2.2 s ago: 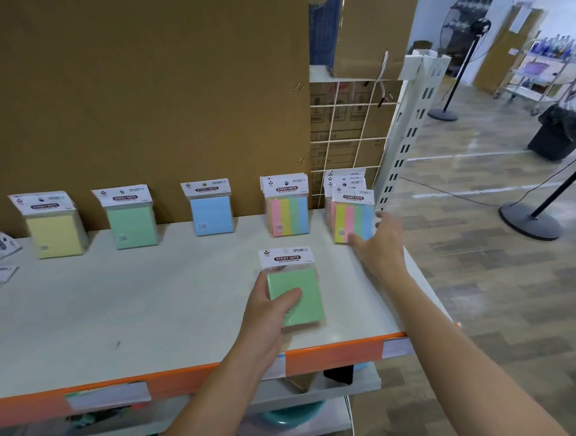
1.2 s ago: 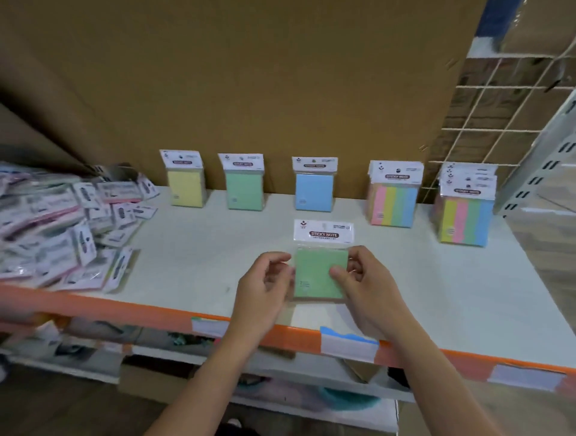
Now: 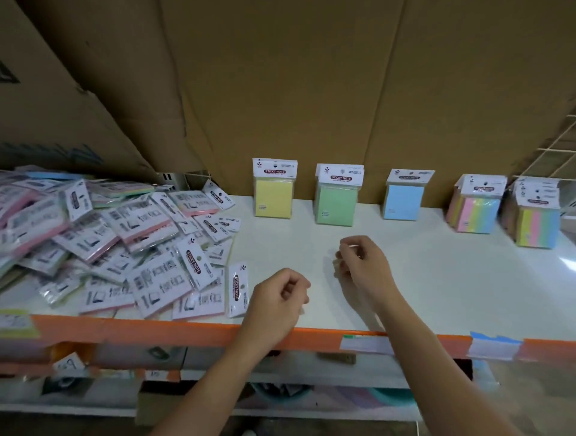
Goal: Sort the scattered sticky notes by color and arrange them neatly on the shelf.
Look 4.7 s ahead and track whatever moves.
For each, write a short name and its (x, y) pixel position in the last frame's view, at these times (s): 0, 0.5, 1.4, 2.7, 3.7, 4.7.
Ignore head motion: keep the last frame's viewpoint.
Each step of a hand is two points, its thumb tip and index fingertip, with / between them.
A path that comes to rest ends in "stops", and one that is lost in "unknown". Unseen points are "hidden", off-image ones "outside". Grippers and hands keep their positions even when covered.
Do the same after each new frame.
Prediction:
striped sticky note packs: hidden hidden (233, 258) (239, 251) (275, 266) (271, 257)
left hand: (302, 282)/(310, 290) (183, 313)/(174, 302) (234, 280)/(218, 250) (220, 256)/(224, 240) (248, 262)/(242, 255) (217, 273)/(223, 259)
right hand: (345, 244)/(340, 244) (248, 282)/(256, 282) (225, 262)/(222, 255) (234, 226)/(226, 242) (277, 248)/(272, 253) (278, 268)/(273, 276)

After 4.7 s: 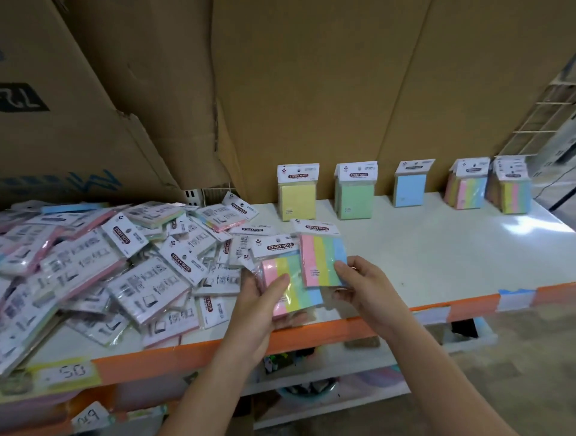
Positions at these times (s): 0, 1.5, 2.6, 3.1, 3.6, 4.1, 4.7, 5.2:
striped sticky note packs: (321, 256) (563, 244) (497, 194) (513, 182) stops
blue sticky note pack: hidden (506, 240) (492, 243) (459, 206) (413, 192) stops
striped sticky note pack: hidden hidden hidden (433, 250) (436, 251) (461, 242) (480, 201) (473, 200)
green sticky note pack: hidden hidden hidden hidden (415, 244) (440, 234) (484, 242) (474, 241)
left hand: (290, 277)/(280, 265) (527, 250)/(497, 231) (496, 256)/(474, 234) (436, 258)/(433, 240) (432, 256)/(418, 240) (459, 245)/(439, 230) (473, 258)/(474, 240) (462, 253)/(459, 235)
right hand: (334, 264)/(331, 273) (540, 242)/(555, 253) (497, 205)/(491, 204) (461, 213)/(470, 215) (421, 200)/(429, 190) (468, 251)/(468, 240) (483, 208)/(490, 200) (484, 239)/(484, 246)

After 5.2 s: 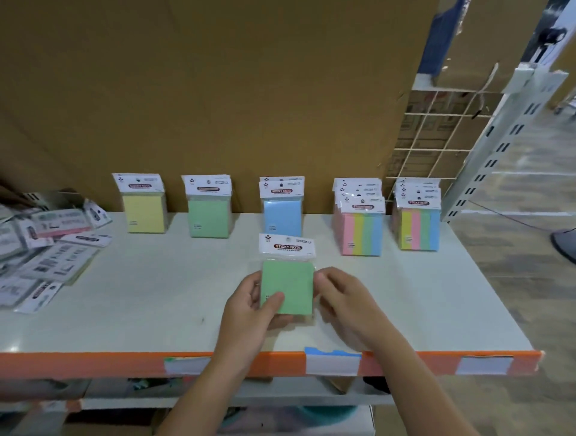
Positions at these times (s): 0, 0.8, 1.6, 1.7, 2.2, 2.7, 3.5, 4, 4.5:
green sticky note pack: (287, 280) (204, 214) (199, 223) stops
yellow sticky note pack: (59, 259) (59, 259) (59, 259) (59, 259) (72, 257) (98, 243) (88, 230) hidden hidden
striped sticky note pack: (63, 221) (63, 221) (63, 221) (63, 221) (63, 221) (79, 219) (88, 254) hidden hidden
pink sticky note pack: (16, 291) (16, 291) (16, 291) (16, 291) (16, 291) (16, 291) (37, 292) (46, 268) (61, 252)
left hand: (278, 292)/(274, 270) (151, 301)/(152, 309) (36, 310)/(42, 312) (23, 303)/(31, 303) (31, 285)/(42, 279) (72, 231)/(65, 210) (31, 312)/(40, 274) (19, 257)/(19, 264) outside
right hand: (313, 278)/(308, 287) (220, 227)/(226, 227) (122, 286)/(118, 296) (102, 287)/(97, 297) (73, 250)/(71, 274) (97, 239)/(93, 252) (88, 251)/(85, 246) (53, 257)/(56, 271) (53, 258)/(64, 249)

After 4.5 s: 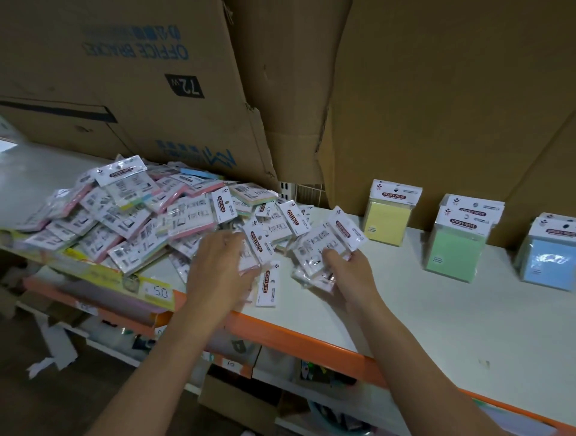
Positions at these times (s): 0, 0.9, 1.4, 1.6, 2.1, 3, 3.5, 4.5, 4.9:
yellow sticky note pack: hidden hidden hidden hidden hidden (360, 292) (393, 234) (389, 224) (389, 224)
striped sticky note pack: hidden hidden hidden hidden hidden hidden (338, 279) (443, 320) outside
pink sticky note pack: (323, 246) hidden hidden hidden hidden (313, 276) (314, 270) (401, 302) outside
striped sticky note pack: (248, 250) (313, 259) (316, 260) (318, 261) hidden hidden hidden (382, 290) (562, 357)
yellow sticky note pack: hidden (236, 247) (243, 256) (246, 255) (321, 281) hidden hidden hidden (560, 353)
left hand: (257, 270)/(241, 243) (272, 300)/(265, 265) (257, 281)/(243, 245) (256, 269)/(237, 244) (335, 301)/(315, 264) (334, 290)/(334, 276) (336, 289)/(334, 273) (403, 310)/(414, 308) outside
right hand: (326, 253)/(326, 244) (315, 259)/(312, 252) (317, 261)/(314, 252) (320, 262)/(314, 251) (348, 268)/(331, 264) (364, 285)/(366, 285) (403, 237)/(411, 238) (445, 328)/(450, 343) outside

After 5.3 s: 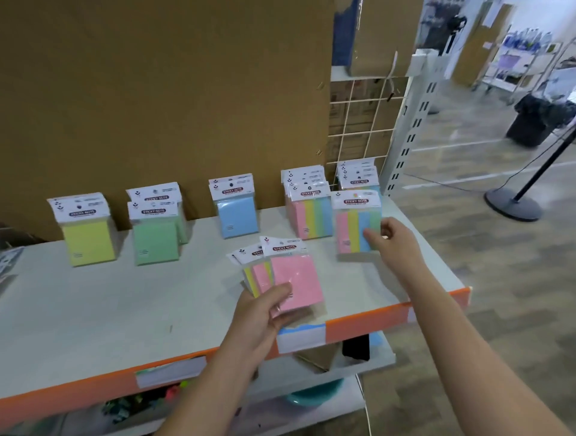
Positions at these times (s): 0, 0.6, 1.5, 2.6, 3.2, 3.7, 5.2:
striped sticky note pack: (357, 226) (366, 205) stops
pink sticky note pack: (296, 278) (320, 268) (228, 273) (27, 236) (21, 238) stops
striped sticky note pack: (263, 276) (287, 268) (198, 283) outside outside (127, 294) (312, 216)
yellow sticky note pack: (249, 276) (274, 269) (171, 287) outside outside (72, 313) (262, 275)
left hand: (289, 290)/(289, 273) (317, 281)/(313, 266) (198, 288)/(198, 274) outside outside (67, 306)/(77, 291) (256, 283)/(239, 250)
right hand: (366, 231)/(367, 229) (371, 214)/(390, 202) (238, 272)/(241, 273) (41, 238)/(53, 230) (5, 248)/(23, 248) (135, 301)/(131, 305) (283, 260)/(281, 263)

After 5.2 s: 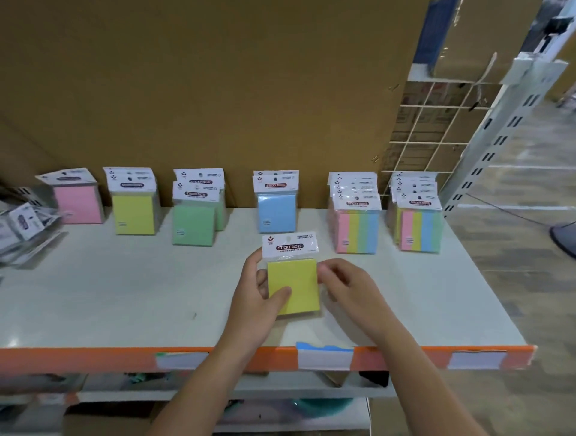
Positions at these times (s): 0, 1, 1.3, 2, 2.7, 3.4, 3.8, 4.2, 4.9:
yellow sticky note pack: (292, 280) (139, 213) (127, 213) stops
bunch of sticky note packs: outside outside outside outside outside (48, 277) (26, 263) (64, 266) (15, 266)
left hand: (286, 289)/(274, 251) (98, 293)/(99, 298) (94, 293)/(98, 299) outside outside outside outside (4, 247)/(19, 227) outside
right hand: (318, 270)/(314, 273) (142, 218)/(156, 217) (129, 225)/(145, 215) (36, 305)/(27, 318) outside (54, 283)/(40, 288) (17, 256)/(5, 277) (49, 271)/(46, 272) outside

